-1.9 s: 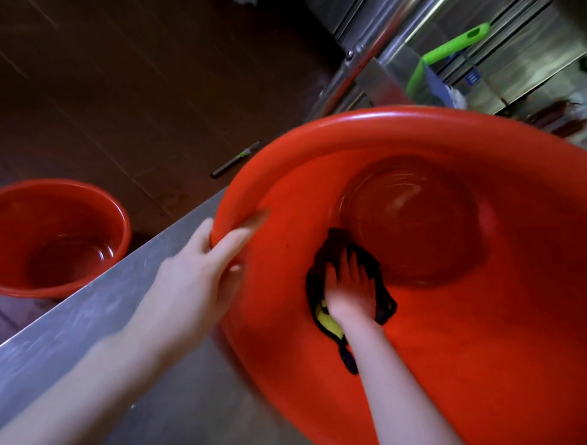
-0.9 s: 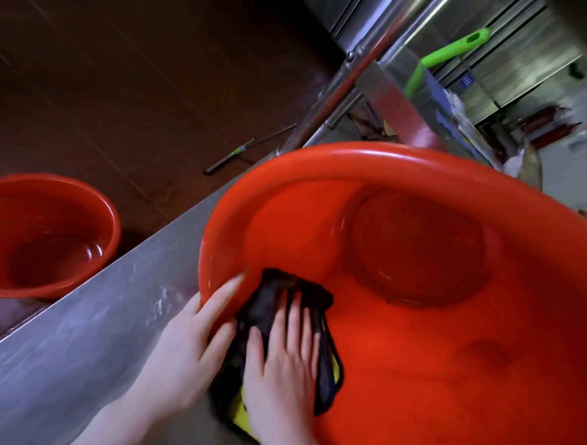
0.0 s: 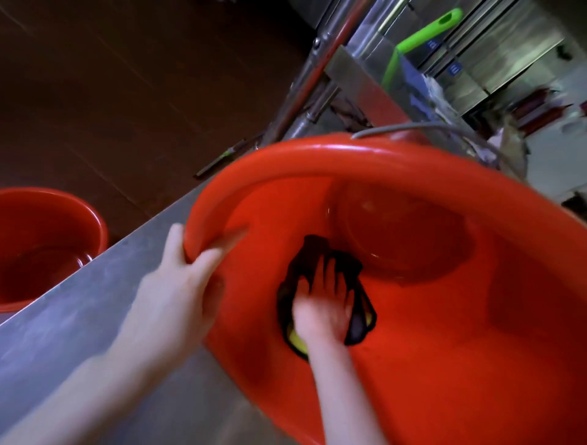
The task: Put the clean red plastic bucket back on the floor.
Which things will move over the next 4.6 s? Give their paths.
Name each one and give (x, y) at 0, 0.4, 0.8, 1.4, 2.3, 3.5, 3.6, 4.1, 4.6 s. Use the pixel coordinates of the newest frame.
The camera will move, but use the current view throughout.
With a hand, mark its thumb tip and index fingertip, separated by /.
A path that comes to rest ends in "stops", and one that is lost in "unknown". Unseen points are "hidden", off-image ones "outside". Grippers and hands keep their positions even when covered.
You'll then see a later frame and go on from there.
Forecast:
large red plastic bucket: (404, 280) (403, 274) (402, 275) (405, 278) (402, 277) (397, 295) (396, 292) (405, 293) (412, 285)
dark gray and yellow cloth: (323, 295) (324, 296) (283, 338) (330, 282) (328, 296) (363, 291) (346, 293) (343, 300) (304, 318)
left hand: (214, 289)/(242, 231) (237, 312)/(248, 255) (233, 312)/(247, 262) (232, 244)/(261, 202) (238, 328)/(243, 280) (241, 327)/(245, 263) (242, 324)/(240, 262) (236, 327)/(246, 278) (239, 318)/(253, 269)
right hand: (305, 276)/(325, 253) (310, 272)/(333, 254) (253, 321)/(277, 291) (316, 261)/(333, 241) (313, 276)/(333, 259) (335, 271)/(353, 255) (320, 273)/(339, 252) (325, 278)/(347, 263) (282, 295)/(309, 266)

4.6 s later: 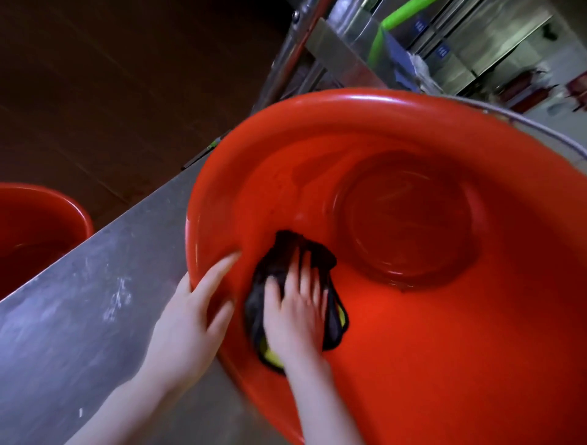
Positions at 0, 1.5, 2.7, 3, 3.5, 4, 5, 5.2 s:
large red plastic bucket: (399, 261) (417, 283) (428, 245) (408, 178) (429, 170) (433, 142) (405, 154) (417, 150)
dark gray and yellow cloth: (294, 301) (337, 287) (289, 235) (405, 204) (306, 193) (305, 166) (329, 212) (288, 201)
left hand: (228, 303)/(239, 252) (252, 340)/(249, 276) (201, 115)/outside outside outside outside outside outside
right hand: (271, 279)/(298, 250) (322, 263)/(344, 250) (330, 219)/(341, 206) (445, 190)/(456, 178) (268, 223)/(268, 185) (277, 173)/(283, 125) (383, 205)/(343, 206) (278, 230)/(252, 215)

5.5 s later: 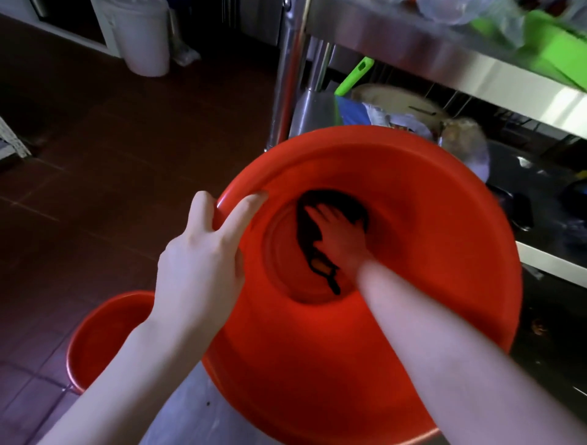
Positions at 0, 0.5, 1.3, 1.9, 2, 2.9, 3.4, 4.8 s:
large red plastic bucket: (360, 284) (362, 287) (361, 285) (352, 271) (347, 272) (354, 286) (358, 279) (366, 278)
dark gray and yellow cloth: (328, 229) (285, 290) (352, 235) (314, 274) (327, 269) (347, 254) (295, 254) (295, 241)
left hand: (224, 248)/(254, 192) (228, 253)/(258, 194) (227, 251)/(258, 194) (217, 248)/(240, 189) (213, 250)/(235, 192) (219, 262)/(242, 205) stops
right hand: (316, 244)/(309, 206) (284, 282)/(299, 275) (346, 242)/(338, 215) (307, 300)/(292, 298) (328, 299)/(318, 299) (364, 289)/(356, 291) (289, 274)/(271, 263) (299, 250)/(280, 222)

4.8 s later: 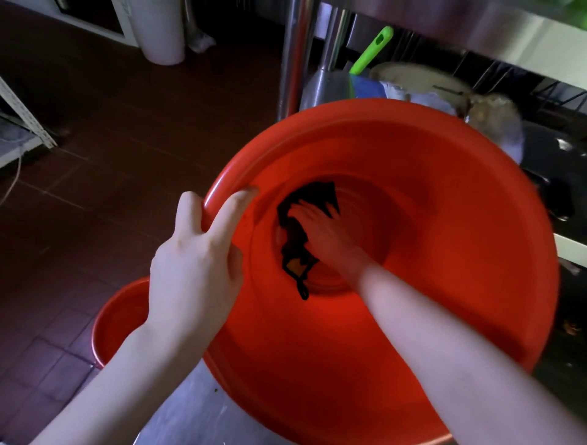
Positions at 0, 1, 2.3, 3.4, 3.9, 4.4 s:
large red plastic bucket: (376, 271) (358, 296) (362, 316) (346, 303) (374, 312) (378, 281)
dark gray and yellow cloth: (305, 229) (323, 382) (322, 315) (311, 364) outside outside
left hand: (222, 247)/(246, 189) (211, 280)/(229, 216) (199, 321)/(216, 268) (196, 312)/(205, 262) (211, 314)/(243, 242) (266, 289)/(258, 202)
right hand: (309, 239)/(289, 210) (323, 385)/(285, 350) (302, 280)/(304, 282) (282, 361)/(260, 328) outside outside

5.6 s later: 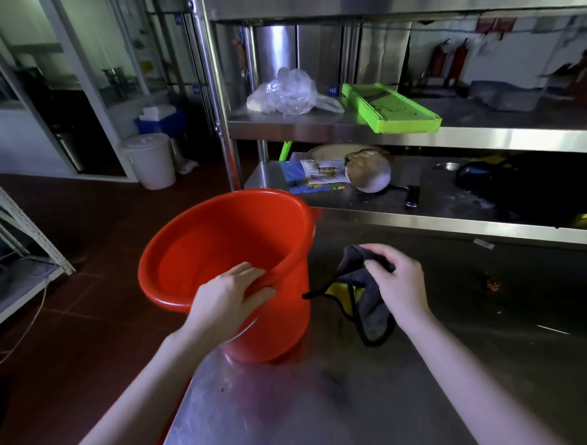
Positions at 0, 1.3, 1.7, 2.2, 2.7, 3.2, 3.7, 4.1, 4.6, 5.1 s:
large red plastic bucket: (240, 271) (264, 310) (259, 314) (259, 312) (267, 312) (272, 312) (263, 331) (269, 326) (276, 328) (285, 311)
dark gray and yellow cloth: (361, 292) (269, 287) (279, 307) (269, 293) (341, 304) (262, 315) (263, 275) (289, 329) (350, 348) (354, 300)
left hand: (277, 288)/(269, 273) (200, 305)/(214, 293) (216, 246)/(202, 218) (194, 297)/(185, 266) (192, 304)/(186, 271) (209, 257)/(200, 236) (200, 273)/(203, 247) (202, 262)/(209, 238) (205, 261)/(211, 239) (209, 279)/(214, 252)
right hand: (369, 263)/(359, 247) (242, 269)/(249, 242) (250, 296)/(255, 265) (238, 270)/(252, 252) (327, 271)/(335, 257) (221, 315)/(234, 275) (234, 243)/(246, 238) (246, 330)/(256, 288) (311, 359)/(316, 308) (330, 277)/(332, 258)

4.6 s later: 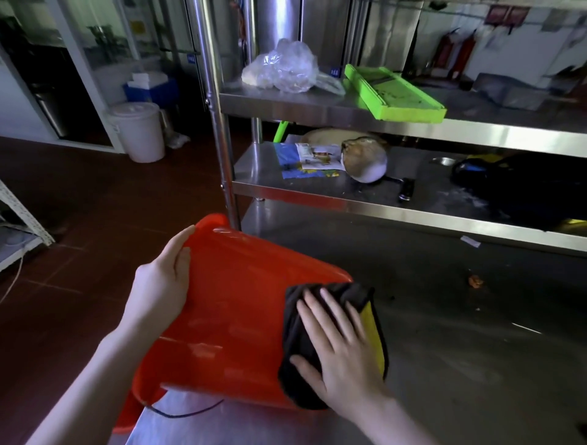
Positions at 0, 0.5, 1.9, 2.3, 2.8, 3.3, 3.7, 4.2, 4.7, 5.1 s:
large red plastic bucket: (257, 317) (268, 300) (286, 281) (280, 277) (281, 285) (277, 284) (276, 295) (268, 293) (265, 302) (264, 298)
dark gray and yellow cloth: (332, 341) (339, 292) (275, 259) (309, 275) (267, 272) (335, 302) (268, 266) (264, 301) (263, 264) (246, 295)
left hand: (185, 244)/(194, 220) (188, 263)/(196, 234) (224, 243)/(232, 218) (216, 252)/(222, 225) (208, 269)/(218, 241) (203, 266)/(211, 239) (195, 295)/(203, 262) (231, 226)/(198, 202) (192, 240)/(192, 233) (184, 270)/(182, 243)
right hand: (291, 350)/(300, 299) (317, 267)/(320, 248) (238, 243)/(249, 214) (284, 256)/(298, 235) (234, 256)/(247, 228) (335, 285)/(349, 265) (231, 239)/(249, 217) (221, 307)/(231, 267) (229, 235)/(243, 218) (200, 292)/(206, 254)

